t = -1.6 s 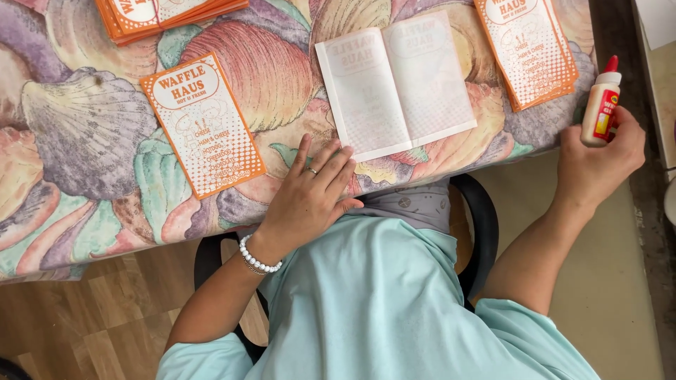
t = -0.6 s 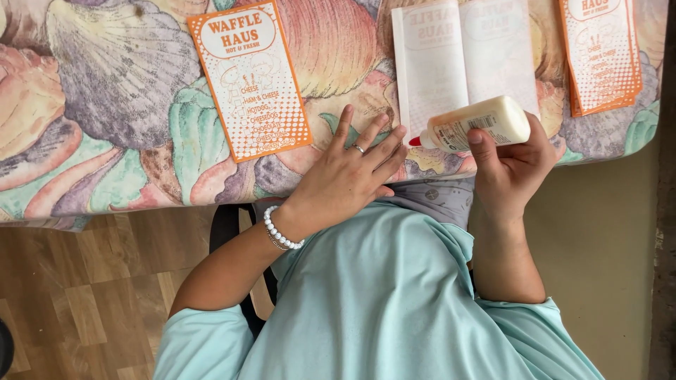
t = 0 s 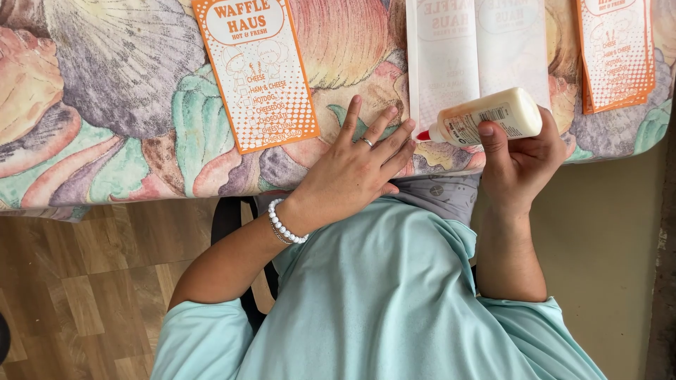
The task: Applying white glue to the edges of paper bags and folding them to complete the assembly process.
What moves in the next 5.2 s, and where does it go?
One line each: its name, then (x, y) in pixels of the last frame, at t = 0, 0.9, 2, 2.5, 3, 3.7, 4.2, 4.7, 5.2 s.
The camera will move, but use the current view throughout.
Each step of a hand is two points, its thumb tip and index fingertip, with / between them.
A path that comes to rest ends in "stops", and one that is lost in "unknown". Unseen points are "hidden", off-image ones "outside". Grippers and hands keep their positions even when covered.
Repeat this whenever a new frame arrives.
white glue bottle with red tip: (486, 119) (572, 113) (531, 106) (484, 74) (483, 7) outside outside (660, 122) outside
orange and white Waffle Haus paper bag: (477, 55) (484, 65) (478, 61) (461, 45) (446, 68) (454, 55) (509, 59) (470, 81) (497, 99)
left hand: (395, 193)/(413, 140) (393, 189)/(414, 142) (393, 184)/(411, 139) (400, 171)/(408, 137) (401, 160)/(402, 135) (401, 168)/(396, 138) (501, 51)/(524, 8) (466, 47)/outside (480, 44)/(475, 43)
right hand: (487, 121)/(505, 127) (583, 110)/(588, 127) (550, 105)/(557, 113) (487, 68)/(504, 80) outside/(507, 3) outside outside (664, 122)/(671, 137) outside

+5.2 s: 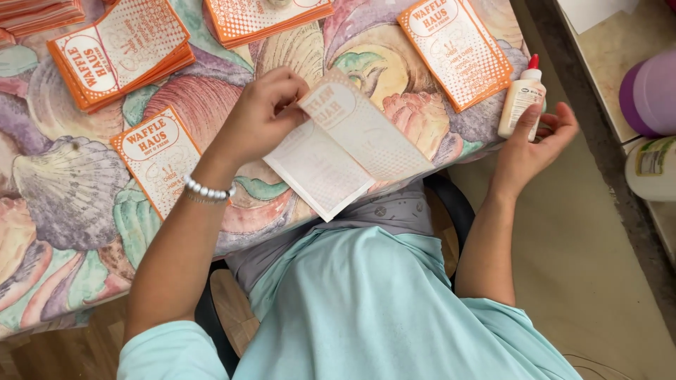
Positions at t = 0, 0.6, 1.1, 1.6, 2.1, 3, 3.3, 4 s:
white glue bottle with red tip: (523, 103) (507, 127) stops
orange and white Waffle Haus paper bag: (346, 146) (310, 221) (314, 183) (323, 188) (319, 195) (292, 202) (301, 200) (291, 224)
left hand: (313, 112)/(306, 115) (251, 209)/(258, 205) (277, 195)/(279, 193) (290, 177)/(287, 171) (284, 188)/(284, 186) (244, 195)/(246, 193) (252, 202)/(253, 202) (256, 206)/(256, 203)
right hand: (539, 109)/(558, 107) (346, 181)/(348, 176) (351, 198)/(369, 85) (339, 175)/(386, 95) (331, 166)/(380, 82) (349, 187)/(359, 97) (330, 160)/(351, 99) (273, 189)/(290, 179)

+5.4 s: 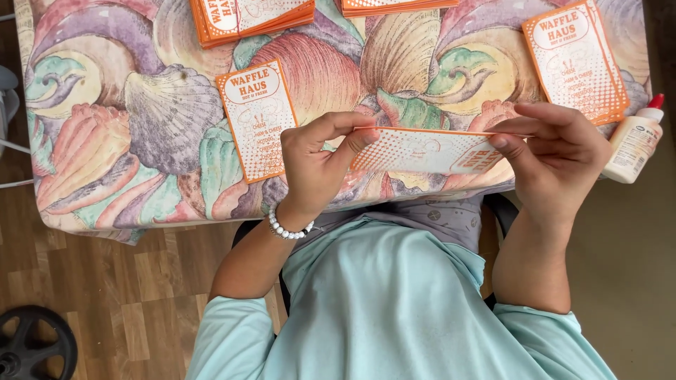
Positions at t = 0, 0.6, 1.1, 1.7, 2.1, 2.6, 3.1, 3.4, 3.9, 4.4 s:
orange and white Waffle Haus paper bag: (428, 151) (430, 157) (406, 169) (402, 150) (407, 151) (402, 158) (454, 187) (523, 182) (566, 67) (572, 72)
orange and white Waffle Haus paper bag: (258, 118) (258, 118) (258, 118) (258, 118) (258, 118) (258, 118) (258, 118) (258, 118) (263, 114) (435, 88)
left hand: (374, 131)/(368, 119) (373, 140)/(370, 140) (378, 141)/(371, 139) (337, 135)/(332, 134) (345, 139)/(339, 140) (361, 137)/(358, 140) (372, 144)/(367, 138) (405, 173)/(411, 127) (298, 167)/(287, 154) (444, 138)/(447, 132)
right hand: (492, 133)/(520, 108) (495, 124)/(517, 101) (408, 124)/(413, 135) (440, 127)/(485, 76) (516, 98)/(564, 64) (394, 128)/(408, 132) (515, 157)/(532, 60) (554, 123)/(523, 97) (592, 47)/(637, 15) (466, 141)/(479, 113)

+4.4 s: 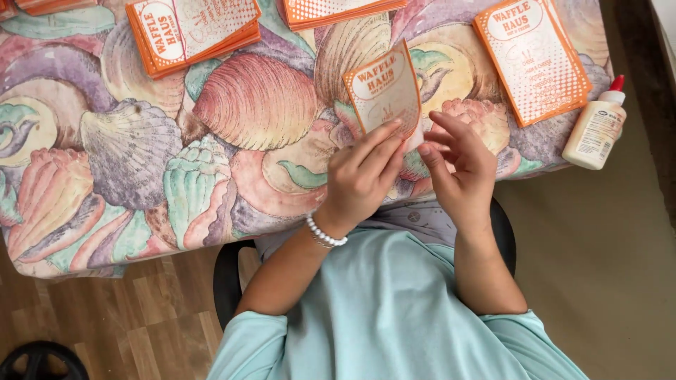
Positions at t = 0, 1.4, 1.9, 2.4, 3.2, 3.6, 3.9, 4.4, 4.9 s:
white glue bottle with red tip: (596, 129) (596, 129) (637, 123) (532, 143) (360, 152) (359, 153) (359, 153) (374, 150) (431, 144)
orange and white Waffle Haus paper bag: (384, 97) (392, 106) (387, 106) (383, 104) (377, 101) (379, 104) (380, 105) (383, 109) (385, 114)
left hand: (401, 146)/(403, 140) (358, 210)/(353, 169) (351, 219)/(350, 179) stops
right hand: (426, 144)/(436, 115) (559, 132)/(616, 106) (637, 144)/(662, 121) (590, 129)/(596, 128) (362, 158)/(393, 127) (363, 154)/(392, 132) (364, 153)/(394, 134) (377, 150)/(412, 128) (434, 139)/(473, 119)

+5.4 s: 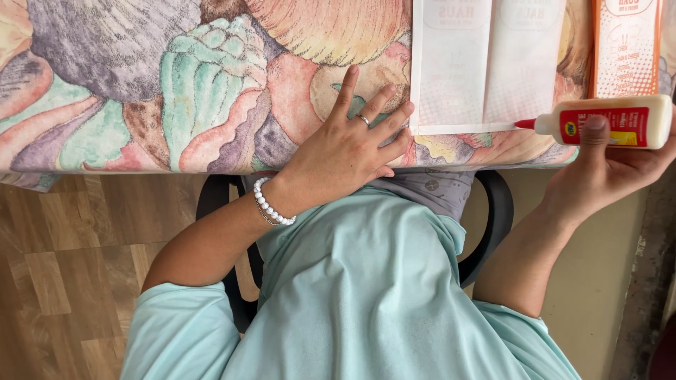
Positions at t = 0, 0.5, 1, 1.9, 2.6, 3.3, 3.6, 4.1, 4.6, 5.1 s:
white glue bottle with red tip: (606, 123) (632, 125) (521, 105) (490, 53) outside outside outside (640, 172) (620, 158) (556, 111)
orange and white Waffle Haus paper bag: (486, 58) (481, 62) (492, 54) (459, 30) (445, 57) (454, 43) (492, 25) (500, 65) (503, 73) (434, 84)
left hand: (389, 173)/(404, 133) (387, 174)/(401, 134) (394, 166)/(412, 129) (390, 146)/(400, 127) (397, 149)/(398, 132) (380, 143)/(401, 123) (416, 171)/(410, 106) (475, 48)/outside (495, 8)/outside outside/(414, 30)
right hand: (598, 117)/(668, 117) (659, 116)/outside (509, 107)/(558, 81) (482, 54)/(533, 27) outside outside outside (637, 168)/(670, 164) (617, 155)/(638, 163) (548, 110)/(577, 107)

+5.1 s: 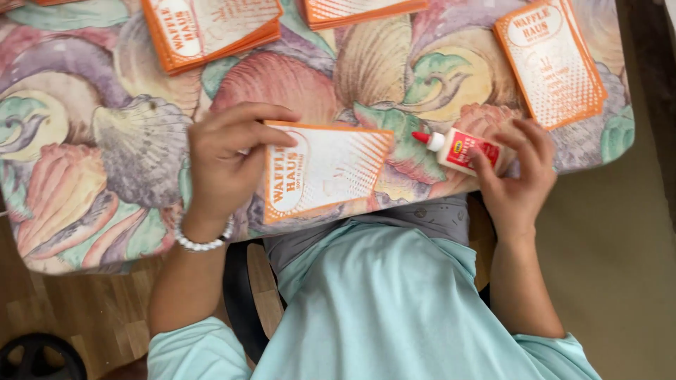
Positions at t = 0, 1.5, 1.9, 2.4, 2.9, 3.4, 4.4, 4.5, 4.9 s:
white glue bottle with red tip: (467, 152) (432, 199) (432, 199) (432, 199) (432, 199) (432, 199) (432, 199) (432, 199) hidden
orange and white Waffle Haus paper bag: (325, 171) (415, 198) (418, 201) (413, 194) (383, 212) (395, 209) (392, 198) (383, 186) (395, 167)
left hand: (265, 130)/(295, 145) (390, 178)/(386, 168) (383, 182)/(378, 179) (381, 181)/(376, 176) (371, 184)/(373, 185) (366, 187)/(363, 186) (385, 178)/(385, 161) (360, 167)/(363, 161) (325, 170)/(325, 167)
right hand: (475, 146)/(497, 140) (436, 183)/(521, 112) (451, 168)/(521, 102) (455, 161)/(485, 126) (380, 184)/(396, 179) (455, 165)/(455, 155) (411, 159)/(438, 113) (465, 173)/(487, 100) (445, 141)/(500, 103)

